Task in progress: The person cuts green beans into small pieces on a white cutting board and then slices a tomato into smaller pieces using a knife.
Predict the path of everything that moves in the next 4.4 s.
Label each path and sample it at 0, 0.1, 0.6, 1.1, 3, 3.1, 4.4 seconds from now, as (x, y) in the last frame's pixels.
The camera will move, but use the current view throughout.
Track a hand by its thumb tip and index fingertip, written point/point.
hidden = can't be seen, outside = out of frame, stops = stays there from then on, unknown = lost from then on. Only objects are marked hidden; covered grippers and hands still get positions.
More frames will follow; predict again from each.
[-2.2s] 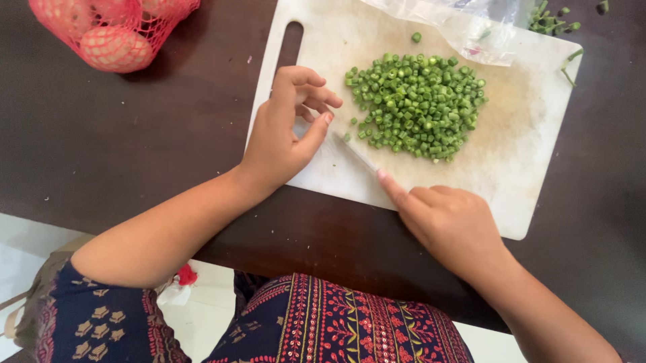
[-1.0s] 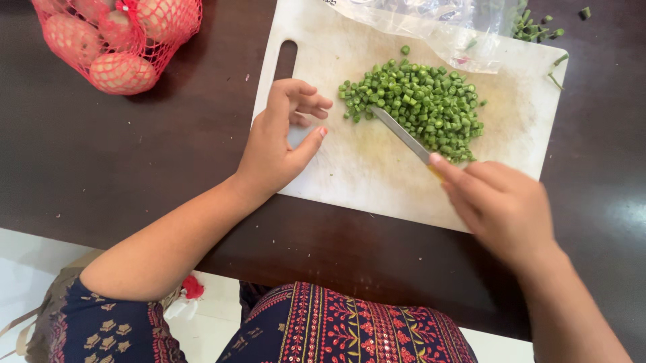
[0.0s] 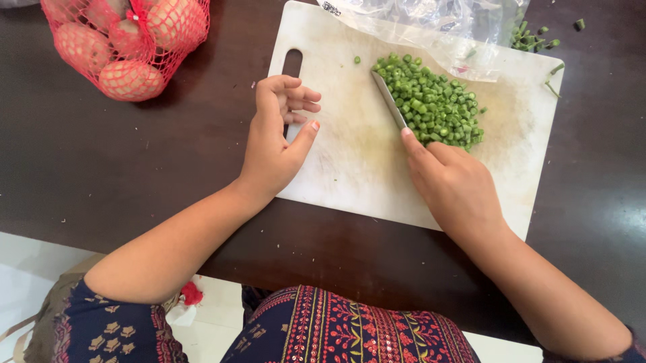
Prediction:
yellow-handled knife: (404, 128) (409, 131) (361, 100) (397, 101) (483, 17) (467, 15) (496, 86)
pile of chopped green beans: (432, 103) (433, 102) (435, 104) (441, 99) (449, 108) (449, 108) (454, 125)
clear plastic bag: (434, 28) (434, 28) (434, 28) (434, 28) outside outside outside
left hand: (313, 124)/(298, 85) (313, 124)/(298, 85) (315, 123)/(301, 84) (315, 123)/(300, 86) outside outside (418, 90)/(425, 87)
right hand: (413, 166)/(403, 132) (418, 168)/(411, 135) (372, 138)/(359, 102) (396, 138)/(396, 102) (529, 17)/(509, 13) (513, 9)/(491, 5) (544, 85)/(515, 77)

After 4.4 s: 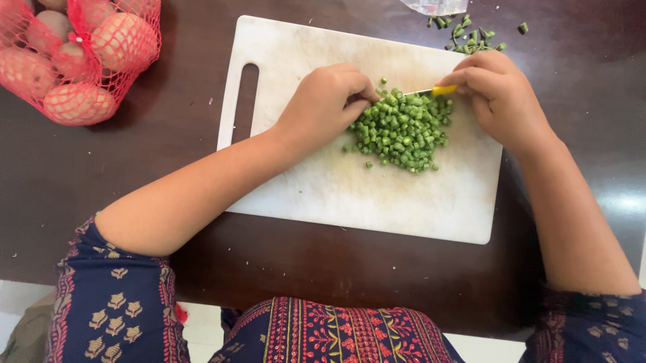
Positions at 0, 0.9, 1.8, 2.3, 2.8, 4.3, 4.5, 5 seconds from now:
yellow-handled knife: (432, 92) (432, 64) (387, 77) (391, 74) (387, 74) (429, 56) (465, 65) (453, 86)
left hand: (364, 99)/(370, 96) (301, 98)/(319, 74) (282, 104)/(290, 76) (284, 108)/(292, 82) (284, 109)/(293, 84) (286, 112)/(294, 88) stops
right hand: (470, 88)/(446, 83) (471, 54)/(449, 54) (408, 57)/(393, 69) (426, 47)/(399, 60) (415, 46)/(391, 58) (470, 54)/(450, 54) (507, 84)/(490, 74) (486, 95)/(470, 87)

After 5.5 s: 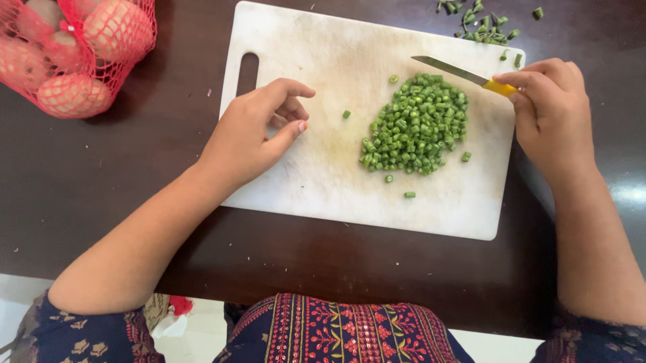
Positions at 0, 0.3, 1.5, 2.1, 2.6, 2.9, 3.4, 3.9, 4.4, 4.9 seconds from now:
yellow-handled knife: (483, 83) (469, 52) (446, 66) (521, 133) (473, 194) (453, 188) (476, 198) (458, 186) (406, 195) (426, 199)
left hand: (299, 122)/(308, 95) (314, 140)/(322, 98) (325, 149)/(330, 94) (332, 168)/(343, 112) (346, 232)/(381, 161) (342, 238)/(383, 165) (336, 217)/(369, 135) (324, 209)/(357, 130) stops
right hand: (519, 91)/(501, 85) (511, 51)/(488, 48) (488, 41)/(461, 53) (542, 163)/(543, 133) (462, 221)/(496, 168) (443, 214)/(479, 157) (494, 220)/(485, 195) (485, 205)/(462, 183) (436, 218)/(413, 193) (449, 220)/(430, 194)

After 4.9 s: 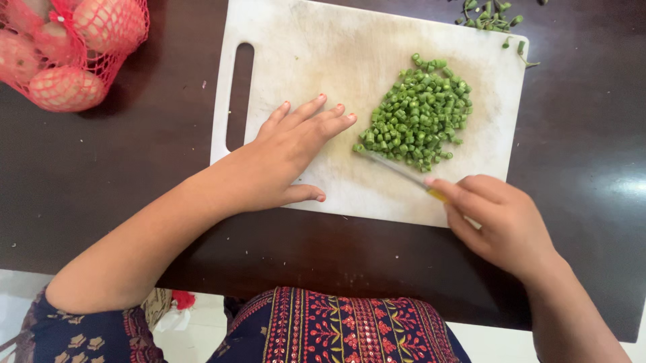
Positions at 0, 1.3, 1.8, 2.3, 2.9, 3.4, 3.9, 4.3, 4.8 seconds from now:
yellow-handled knife: (426, 187) (410, 191) (410, 191) (410, 191) (410, 191) (400, 184) (404, 194) (413, 165) (380, 153)
red tomato: hidden hidden hidden (412, 100) (330, 128) (308, 108) (302, 108) (300, 117) (321, 141)
left hand: (321, 197)/(351, 117) (325, 192)/(353, 111) (328, 183)/(348, 98) (342, 178)/(350, 86) (344, 170)/(337, 97) (313, 134)/(315, 82) (298, 100)/(308, 95) (292, 95)/(310, 96) (307, 108)/(332, 117)
right hand: (450, 208)/(430, 182) outside unknown

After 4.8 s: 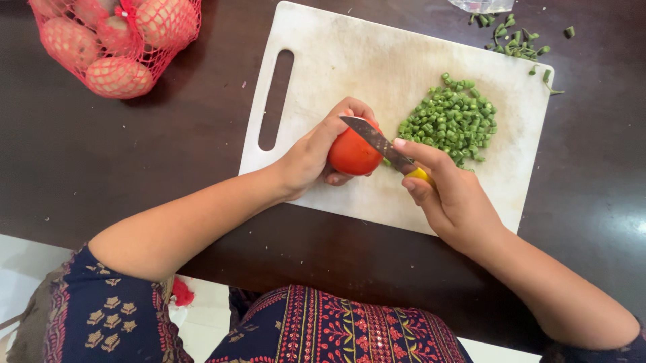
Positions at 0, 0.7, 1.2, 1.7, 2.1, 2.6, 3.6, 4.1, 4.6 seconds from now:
yellow-handled knife: (407, 166) (400, 166) (397, 172) (409, 176) (407, 172) (414, 169) (413, 131) (406, 148) (407, 142)
left hand: (348, 116)/(368, 126) (356, 119)/(374, 134) (361, 118)/(380, 134) (348, 107)/(370, 124) (351, 110)/(370, 125) (344, 106)/(363, 121) (352, 113)/(369, 126) stops
right hand: (409, 183)/(404, 143) (400, 185)/(395, 148) (402, 189)/(392, 152) (414, 186)/(388, 177) (410, 183)/(384, 172) (423, 178)/(391, 166) (387, 163)/(401, 109) (382, 159)/(390, 121) (390, 156)/(389, 117)

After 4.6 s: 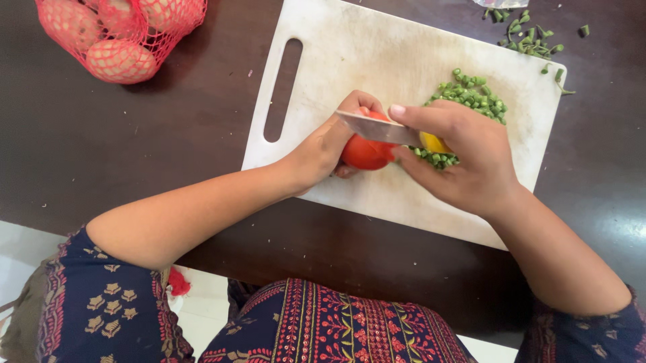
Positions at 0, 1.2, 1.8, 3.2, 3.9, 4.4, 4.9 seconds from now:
yellow-handled knife: (416, 138) hidden (607, 21) (437, 178) (462, 209) (437, 184) (391, 154)
red tomato: (368, 145) (367, 138) (350, 120) (363, 146) (344, 115) (362, 138) (364, 140)
small tomato scrap: (392, 151) (586, 4) (562, 29) stops
left hand: (360, 105)/(377, 120) (358, 104)/(375, 119) (353, 151)/(360, 91) (360, 171)/(361, 124) (361, 145)/(334, 98) (363, 167)/(360, 109) (363, 169)/(347, 124)
right hand: (399, 151)/(402, 111) (600, 16)/(603, 9) (586, 34)/(590, 26) (439, 200)/(445, 156) (466, 233)/(462, 175) (438, 203)/(432, 153) (412, 190)/(395, 149)

